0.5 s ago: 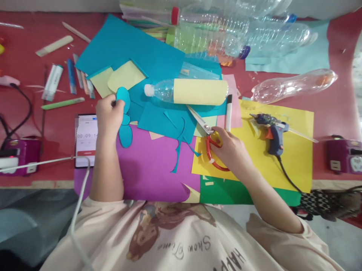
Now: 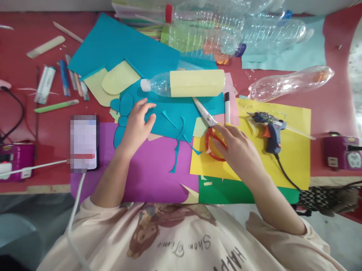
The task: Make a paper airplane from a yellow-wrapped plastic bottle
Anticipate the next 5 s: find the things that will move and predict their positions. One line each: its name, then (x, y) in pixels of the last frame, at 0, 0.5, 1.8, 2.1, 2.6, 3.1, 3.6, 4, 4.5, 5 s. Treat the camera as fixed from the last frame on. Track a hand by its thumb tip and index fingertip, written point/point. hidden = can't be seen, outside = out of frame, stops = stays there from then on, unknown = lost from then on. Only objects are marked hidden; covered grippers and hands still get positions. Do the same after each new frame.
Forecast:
red and yellow scissors: (214, 126) (217, 126) (217, 126) (217, 126) (217, 126) (217, 126) (202, 125) (210, 113) (215, 109) (215, 109)
thin teal paper offcut: (180, 138) (180, 140) (179, 142) (179, 140) (233, 70) (236, 65) stops
small teal paper sheet: (171, 117) (176, 116) (174, 115) (173, 115) (173, 115) (167, 109) (132, 104) (121, 90) (184, 143) (185, 145)
yellow-wrapped plastic bottle: (185, 84) (185, 84) (185, 84) (185, 84) (185, 84) (189, 71) (191, 63) stops
white marker with black cap: (227, 108) (227, 108) (227, 108) (227, 108) (227, 108) (227, 108) (227, 108) (225, 97) (233, 109) (233, 109)
left hand: (155, 116)/(159, 109) (149, 109)/(148, 96) (156, 117)/(159, 110) (156, 117)/(159, 111) (155, 114)/(158, 107) (147, 118)/(150, 98) (101, 109)/(99, 84) (82, 100)/(79, 76) (166, 127)/(170, 113) (167, 125)/(175, 119)
right hand: (215, 138)/(212, 128) (178, 147)/(174, 133) (183, 142)/(184, 138) (185, 138)/(186, 143) (243, 81)/(242, 66) (201, 84)/(193, 62) (197, 127)/(197, 126) (205, 114)/(203, 113) (195, 125)/(192, 120) (193, 132)/(182, 118)

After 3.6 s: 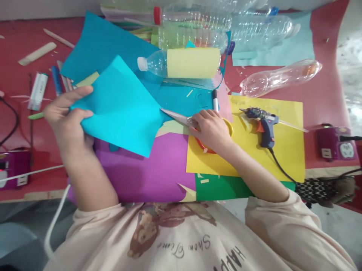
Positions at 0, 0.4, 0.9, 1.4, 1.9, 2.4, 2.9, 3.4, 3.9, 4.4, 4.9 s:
red and yellow scissors: (195, 124) (203, 111) (208, 108) stops
small teal paper sheet: (120, 107) (109, 94) (177, 143) (180, 144) (180, 150) stops
white marker with black cap: (215, 102) (216, 95) (225, 106) stops
left hand: (93, 113)/(90, 88) (74, 105)/(70, 82) (161, 128)/(164, 113) (162, 125)/(169, 120) (179, 163)/(182, 144) (179, 154)/(176, 132) (180, 154)/(175, 131) (180, 155)/(179, 133) stops
right hand: (191, 126)/(192, 125) (199, 113)/(197, 112) (189, 124)/(185, 120) (188, 131)/(176, 118) (186, 140)/(177, 129) (181, 147)/(177, 131) (180, 149)/(178, 131) (182, 149)/(177, 134) stops

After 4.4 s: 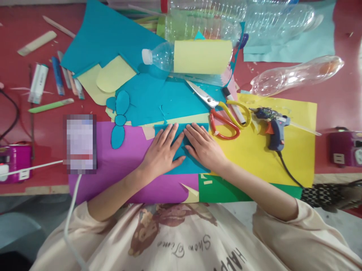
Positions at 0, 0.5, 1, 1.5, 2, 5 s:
red and yellow scissors: (215, 105) (215, 105) (215, 105) (215, 105) (215, 105) (218, 161)
small teal paper sheet: (183, 148) (183, 149) (184, 148) (182, 149) (184, 149) (179, 71)
left hand: (184, 155)/(183, 132) (184, 155)/(184, 133) (185, 155)/(184, 133) (173, 157)/(169, 133) (173, 140)/(173, 127) (163, 111)/(159, 98)
right hand: (185, 146)/(181, 132) (186, 145)/(182, 132) (190, 143)/(186, 126) (204, 140)/(203, 124) (199, 121)/(200, 126) (223, 168)/(217, 170)

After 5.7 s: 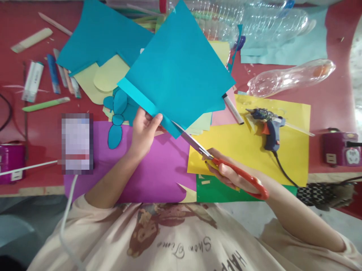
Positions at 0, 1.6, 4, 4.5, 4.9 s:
red and yellow scissors: hidden (210, 158) (208, 158) (206, 161) (222, 144)
small teal paper sheet: (178, 73) (187, 81) (190, 103) (191, 107) (186, 113)
left hand: (163, 114)/(159, 102) (171, 120)/(167, 109) (173, 126)/(164, 99) (166, 125)/(171, 122) (161, 113)/(153, 114)

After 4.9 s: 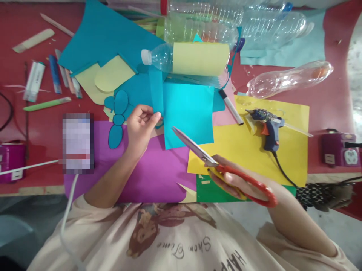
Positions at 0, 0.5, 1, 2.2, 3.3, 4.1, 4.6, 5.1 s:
red and yellow scissors: (222, 144) (234, 131) (233, 128) stops
small teal paper sheet: (187, 113) (182, 140) (182, 156) (188, 151) (214, 142) (210, 148) (204, 132) (192, 134)
left hand: (162, 113)/(153, 114) (164, 114)/(164, 109) (180, 130)/(181, 127) (182, 131)/(166, 138) (179, 134)/(179, 127) (181, 134)/(179, 124) (178, 126)/(179, 130) (171, 127)/(177, 123)

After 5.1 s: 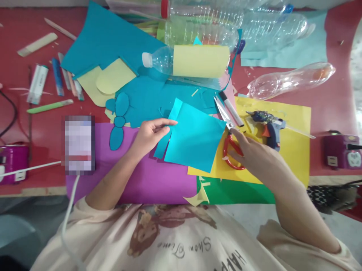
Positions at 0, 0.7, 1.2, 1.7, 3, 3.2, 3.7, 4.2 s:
red and yellow scissors: (232, 129) (260, 143) hidden hidden (222, 155) (222, 157) (220, 155) (233, 136)
small teal paper sheet: (192, 135) (192, 137) (196, 139) (199, 142) (195, 143) (195, 143) (197, 144) (176, 115)
left hand: (172, 129)/(177, 125) (174, 132)/(179, 117) (176, 138)/(179, 120) (176, 140)/(181, 120) (178, 140)/(185, 119) (178, 141)/(185, 120) (179, 141)/(185, 120) (152, 117)/(152, 98)
right hand: (231, 148)/(232, 131) (248, 154)/(240, 146) unknown

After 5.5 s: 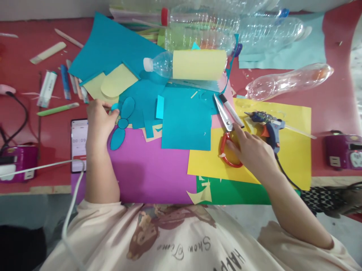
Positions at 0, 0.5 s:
left hand: (121, 111)/(112, 110) (146, 108)/(135, 107)
right hand: (227, 140)/(233, 126) (209, 132)/(208, 126)

